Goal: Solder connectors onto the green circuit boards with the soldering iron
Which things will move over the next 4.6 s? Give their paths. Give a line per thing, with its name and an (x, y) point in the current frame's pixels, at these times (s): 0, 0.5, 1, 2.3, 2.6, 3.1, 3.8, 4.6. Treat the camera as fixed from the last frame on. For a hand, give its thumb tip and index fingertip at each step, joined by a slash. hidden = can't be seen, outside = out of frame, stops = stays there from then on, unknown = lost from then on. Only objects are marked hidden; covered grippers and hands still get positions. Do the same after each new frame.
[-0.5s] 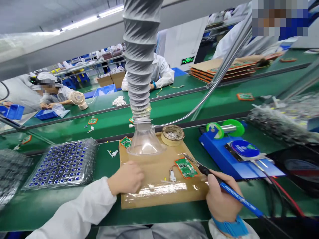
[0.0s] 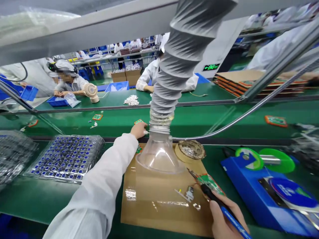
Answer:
blue soldering iron: (224, 210) (230, 214) (215, 220) (174, 208) (171, 204) (177, 207) (177, 202) (177, 201)
green circuit board with orange rim: (144, 141) (142, 163) (139, 193) (152, 195) (152, 192) (154, 191) (157, 191) (157, 188)
small blue connector: hidden hidden hidden (89, 150) (134, 185) hidden hidden hidden
right hand: (211, 200)/(211, 195) (217, 204)/(217, 199) (199, 205)/(199, 199) (164, 194)/(165, 183) (161, 199)/(160, 185) (158, 195)/(162, 185) (160, 195)/(164, 186) (160, 193)/(163, 185)

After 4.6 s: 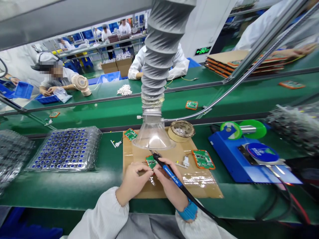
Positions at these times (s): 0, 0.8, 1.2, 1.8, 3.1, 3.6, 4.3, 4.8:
blue soldering iron: (170, 173) (166, 171) (167, 174) (184, 176) (181, 187) (182, 188) (206, 179) (214, 172)
green circuit board with orange rim: (152, 162) (149, 174) (148, 171) (151, 169) (151, 161) stops
left hand: (152, 173)/(153, 175) (151, 172)/(153, 173) (150, 172)/(151, 175) (147, 165)/(146, 168) (143, 163)/(142, 168) (143, 163)/(143, 167) (143, 163)/(143, 168) (142, 166)/(141, 169)
right hand: (155, 169)/(158, 162) (154, 170)/(158, 163) (154, 171)/(157, 163) (170, 169)/(168, 164) (168, 179)/(167, 177) (169, 179)/(168, 177) (192, 170)/(191, 169) (196, 159)/(200, 153)

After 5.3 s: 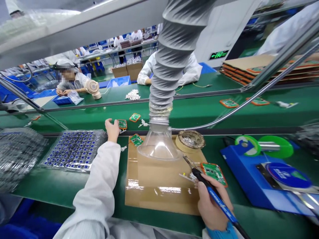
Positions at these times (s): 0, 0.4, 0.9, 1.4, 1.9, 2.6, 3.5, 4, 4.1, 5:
blue soldering iron: (213, 194) (214, 193) (218, 200) (169, 191) (170, 192) (174, 190) (174, 186) (191, 193) (196, 198) (176, 188)
green circuit board with orange rim: (122, 147) (91, 125) stops
green circuit board with orange rim: (135, 118) (131, 117) (136, 156) (157, 169) (156, 173) (156, 174) (154, 170) (157, 171) (157, 171) (155, 169)
small blue connector: hidden hidden hidden hidden (90, 143) (125, 164) hidden hidden hidden hidden
right hand: (198, 182)/(201, 176) (200, 182)/(200, 176) (201, 185)/(202, 180) (166, 183)/(166, 173) (162, 189)/(163, 177) (163, 182)/(163, 172) (158, 176)/(162, 171) (173, 180)/(173, 173) (179, 185)/(177, 181) (159, 180)/(163, 172)

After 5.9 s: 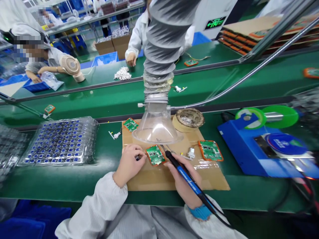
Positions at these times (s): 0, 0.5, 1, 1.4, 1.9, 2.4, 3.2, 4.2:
blue soldering iron: (184, 176) (190, 178) (188, 181) (188, 182) (188, 183) (195, 180) (218, 179) (207, 174)
green circuit board with orange rim: (155, 155) (154, 153) (154, 153) (155, 153) (154, 153) (154, 153) (134, 141) (52, 111)
green circuit board with orange rim: (200, 78) (200, 78) (200, 78) (200, 78) (200, 78) (200, 78) (200, 78) (118, 94)
left hand: (145, 156)/(146, 160) (145, 156)/(146, 160) (145, 156)/(146, 160) (145, 156)/(146, 160) (145, 156)/(146, 160) (145, 156)/(146, 160) (126, 136)/(122, 140) (118, 104)/(121, 103)
right hand: (167, 163)/(170, 155) (172, 168)/(170, 166) (170, 170)/(169, 168) (170, 171)/(169, 169) (169, 171)/(169, 169) (175, 169)/(174, 167) (198, 167)/(196, 164) (194, 166)/(192, 164)

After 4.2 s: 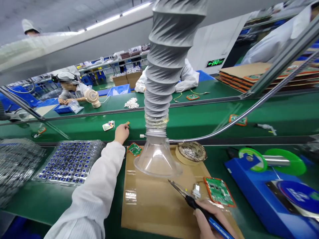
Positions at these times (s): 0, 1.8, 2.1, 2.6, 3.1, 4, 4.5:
blue soldering iron: (212, 221) hidden (167, 210) (171, 215) (176, 222) (201, 227) (190, 224)
green circuit board with orange rim: (127, 124) hidden (151, 193) (152, 195) (154, 195) (156, 187) (156, 186)
small blue connector: hidden (85, 159) (84, 160) (114, 180) hidden hidden hidden
left hand: (127, 130)/(129, 129) (86, 160)/(87, 158) (85, 161)/(86, 161) (109, 178)/(108, 181) (155, 211)/(154, 214) (147, 184)/(146, 189) (147, 184)/(146, 190)

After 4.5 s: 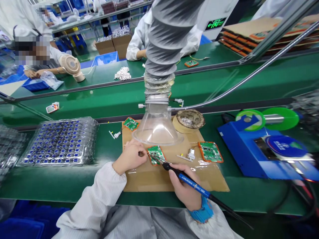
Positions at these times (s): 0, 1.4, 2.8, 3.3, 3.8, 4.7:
blue soldering iron: (188, 181) (230, 173) (215, 177) (212, 178) (169, 176) (169, 183)
green circuit board with orange rim: (156, 155) (156, 155) (101, 104) stops
green circuit board with orange rim: (219, 96) (219, 96) (132, 101) (121, 166) (151, 175) (148, 191)
left hand: (145, 155)/(145, 160) (145, 155)/(144, 160) (133, 109)/(135, 107) (117, 153)/(122, 153) (97, 151)/(102, 147) (95, 151)/(98, 153)
right hand: (170, 169)/(170, 168) (209, 157)/(209, 155) (198, 165)/(198, 160) (194, 166)/(195, 161) (158, 166)/(156, 155) (160, 172)/(158, 163)

